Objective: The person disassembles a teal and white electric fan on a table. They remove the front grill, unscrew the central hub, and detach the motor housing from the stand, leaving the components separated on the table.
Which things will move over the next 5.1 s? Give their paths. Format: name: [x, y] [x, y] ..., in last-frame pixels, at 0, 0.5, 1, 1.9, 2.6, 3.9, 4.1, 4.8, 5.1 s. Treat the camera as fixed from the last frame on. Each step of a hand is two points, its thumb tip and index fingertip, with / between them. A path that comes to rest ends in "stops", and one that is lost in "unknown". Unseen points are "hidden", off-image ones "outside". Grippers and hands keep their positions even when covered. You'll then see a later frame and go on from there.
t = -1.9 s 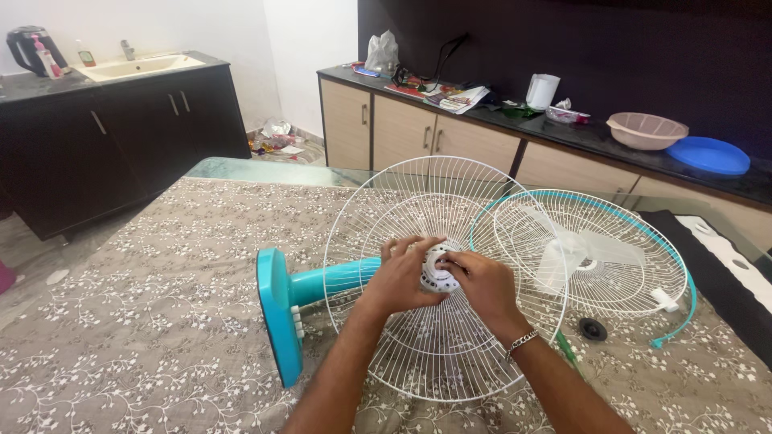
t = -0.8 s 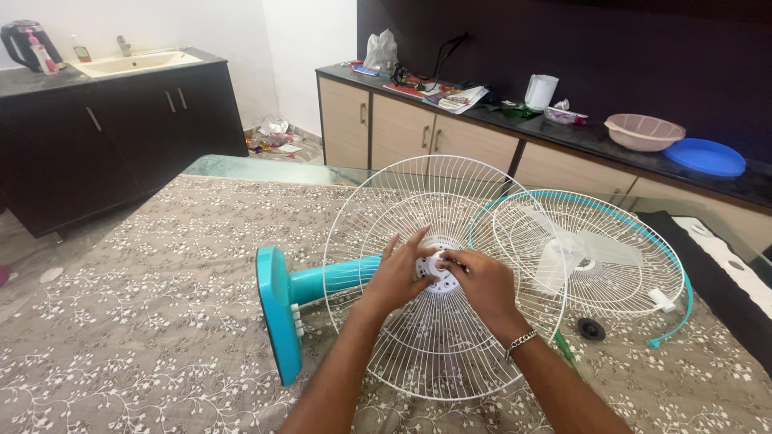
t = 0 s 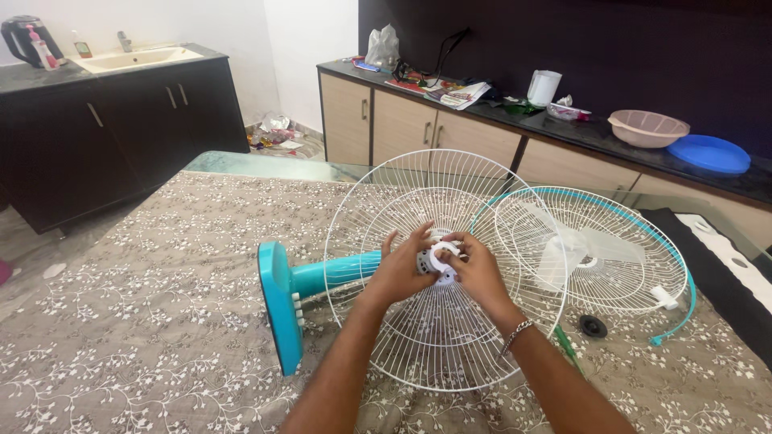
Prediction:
white wire rear fan grill: [446, 268] [445, 269] [448, 268] [446, 272] [448, 276] [460, 314] [461, 317] [511, 259] [591, 219]
white plastic lock nut: [444, 254] [447, 257] [485, 228] [541, 311] stops
left hand: [436, 281]/[430, 222] [435, 260]/[436, 251] [444, 260]/[443, 252] [446, 276]/[443, 261] [449, 280]/[444, 249] [453, 322]/[464, 268] [452, 326]/[464, 263] [408, 239]/[396, 216] [386, 249]/[391, 237]
right hand: [438, 253]/[443, 242] [454, 254]/[450, 247] [500, 234]/[494, 218] [539, 325]/[539, 312] [551, 313]/[535, 297] [570, 366]/[556, 348] [572, 366]/[557, 349] [612, 329]/[591, 313] [634, 302]/[634, 307]

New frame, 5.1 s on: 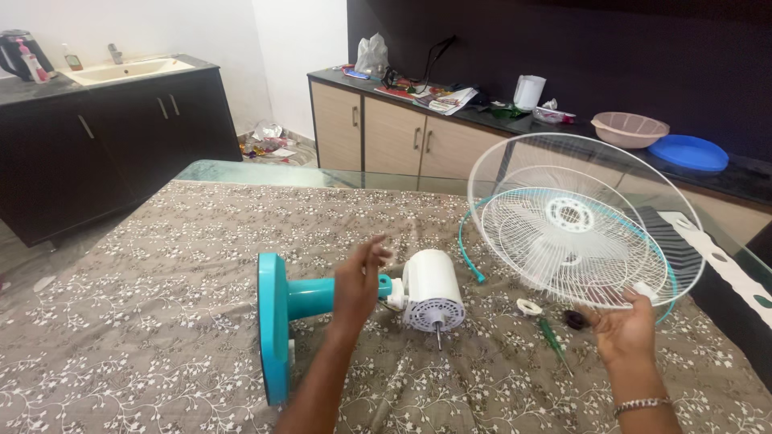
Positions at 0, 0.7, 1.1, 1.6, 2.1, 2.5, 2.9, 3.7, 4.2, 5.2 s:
white wire rear fan grill: [578, 218] [577, 239] stops
teal fan stand with white motor: [332, 295] [332, 295] [332, 295] [339, 287] [336, 282] [338, 285] [345, 281] [348, 274] [351, 256] [339, 265]
green-handled screwdriver: [554, 344] [554, 344] [554, 344] [554, 344] [554, 344] [554, 344] [554, 344] [536, 309] [493, 286] [478, 299]
left hand: [378, 252]/[383, 240] [411, 340]/[420, 303] [408, 323]/[419, 290] [407, 314]/[416, 290] [412, 314]/[413, 266] [424, 338]/[428, 264] [437, 325]/[426, 266] [445, 330]/[406, 270] [443, 325]/[407, 270] [436, 326]/[404, 272]
right hand: [623, 299]/[623, 304] [606, 279]/[613, 289] [518, 314]/[531, 301] [444, 342]/[436, 313] [432, 322]/[475, 268] [433, 322]/[471, 269] [471, 312]/[477, 286] [531, 317]/[533, 311] [491, 291]/[494, 282] [477, 308]/[487, 297]

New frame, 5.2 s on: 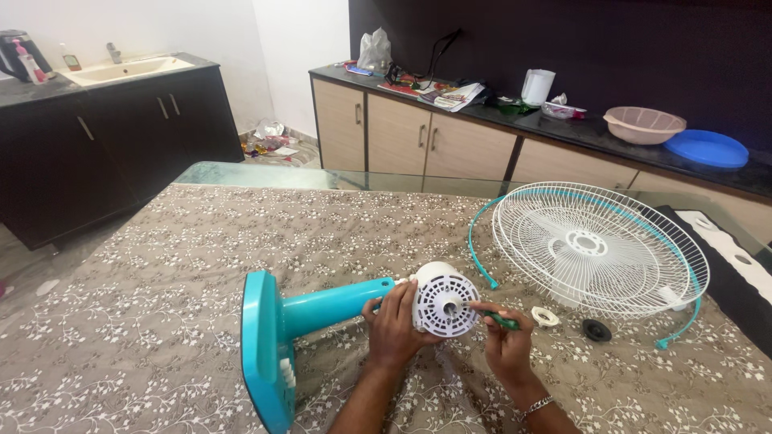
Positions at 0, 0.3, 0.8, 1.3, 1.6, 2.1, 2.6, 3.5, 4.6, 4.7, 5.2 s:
green-handled screwdriver: [492, 317] [492, 318] [475, 314] stops
right hand: [489, 321]/[499, 310] [490, 320]/[502, 312] [475, 327]/[483, 318] [476, 334]/[474, 323] [471, 338]/[472, 332] [479, 337]/[479, 325] [466, 344]/[465, 339] [462, 350]/[469, 339] [463, 345]/[472, 339] [464, 343]/[473, 337] [472, 342]/[479, 335]

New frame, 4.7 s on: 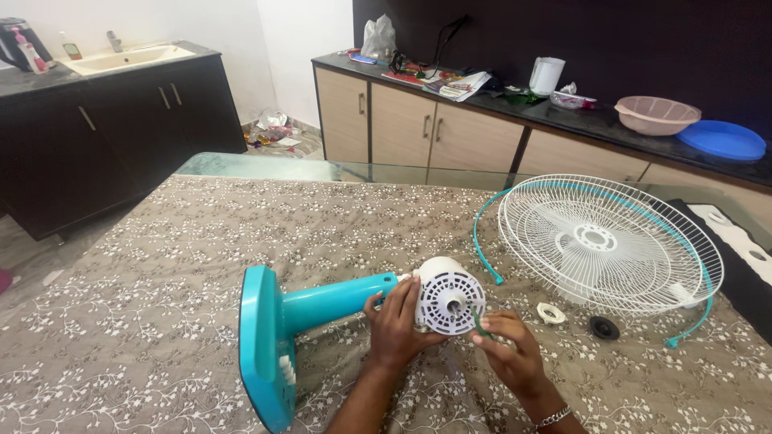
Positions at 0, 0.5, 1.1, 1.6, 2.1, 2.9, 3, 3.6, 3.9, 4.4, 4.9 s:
green-handled screwdriver: [476, 322] [478, 318] [480, 325] [479, 327] [483, 328] [476, 327] [482, 337] [485, 316] [481, 318] [488, 328] [480, 311]
right hand: [468, 341]/[477, 335] [476, 340]/[484, 333] [468, 347]/[473, 341] [468, 346]/[470, 342] [466, 345]/[470, 338] [478, 345]/[476, 339] [472, 343]/[478, 331] [473, 320]/[477, 306] stops

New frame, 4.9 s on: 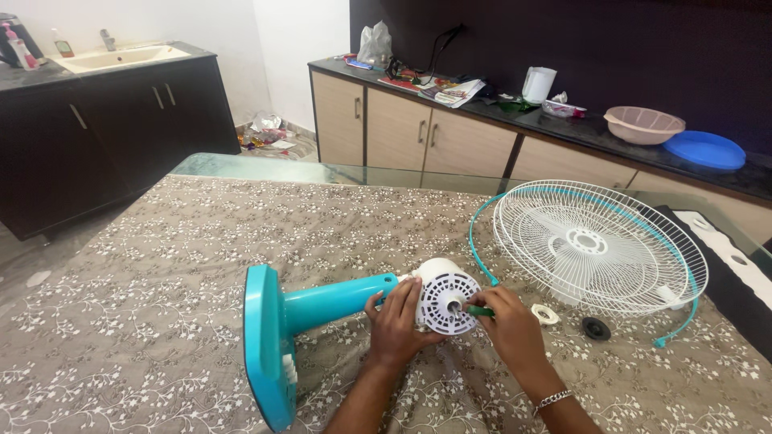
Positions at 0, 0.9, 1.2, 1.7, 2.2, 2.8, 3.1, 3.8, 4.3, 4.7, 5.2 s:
green-handled screwdriver: [476, 310] [476, 316] [470, 314] [521, 288] [510, 318] [517, 267] [487, 296] [480, 327] [466, 322] [460, 322] [455, 324]
right hand: [471, 316]/[474, 304] [471, 313]/[471, 297] [468, 310]/[471, 296] [511, 289]/[508, 286] [502, 326]/[504, 321] [531, 255]/[509, 262] [488, 296]/[482, 290] [466, 334]/[475, 321] [452, 334]/[470, 323] [455, 340]/[456, 328] [444, 344]/[451, 331]

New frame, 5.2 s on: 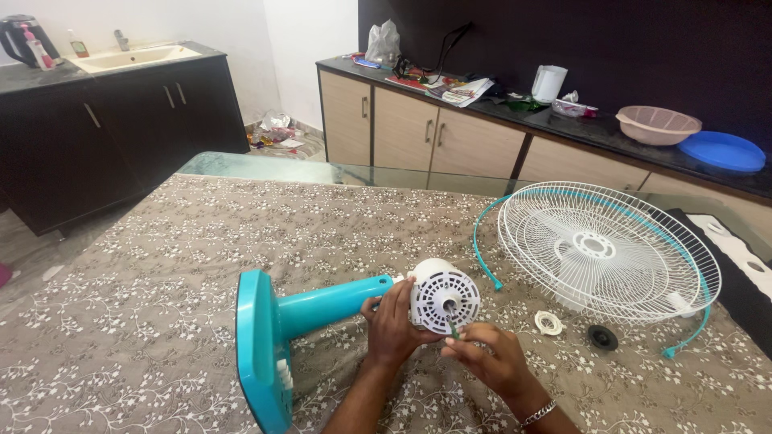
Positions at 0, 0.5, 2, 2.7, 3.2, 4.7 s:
green-handled screwdriver: [455, 332] [453, 335] [454, 329] [456, 327] [459, 325] [465, 348]
right hand: [443, 352]/[450, 339] [451, 358]/[451, 347] [459, 347]/[452, 342] [460, 349]/[458, 337] [463, 349]/[457, 339] [459, 356]/[453, 346]

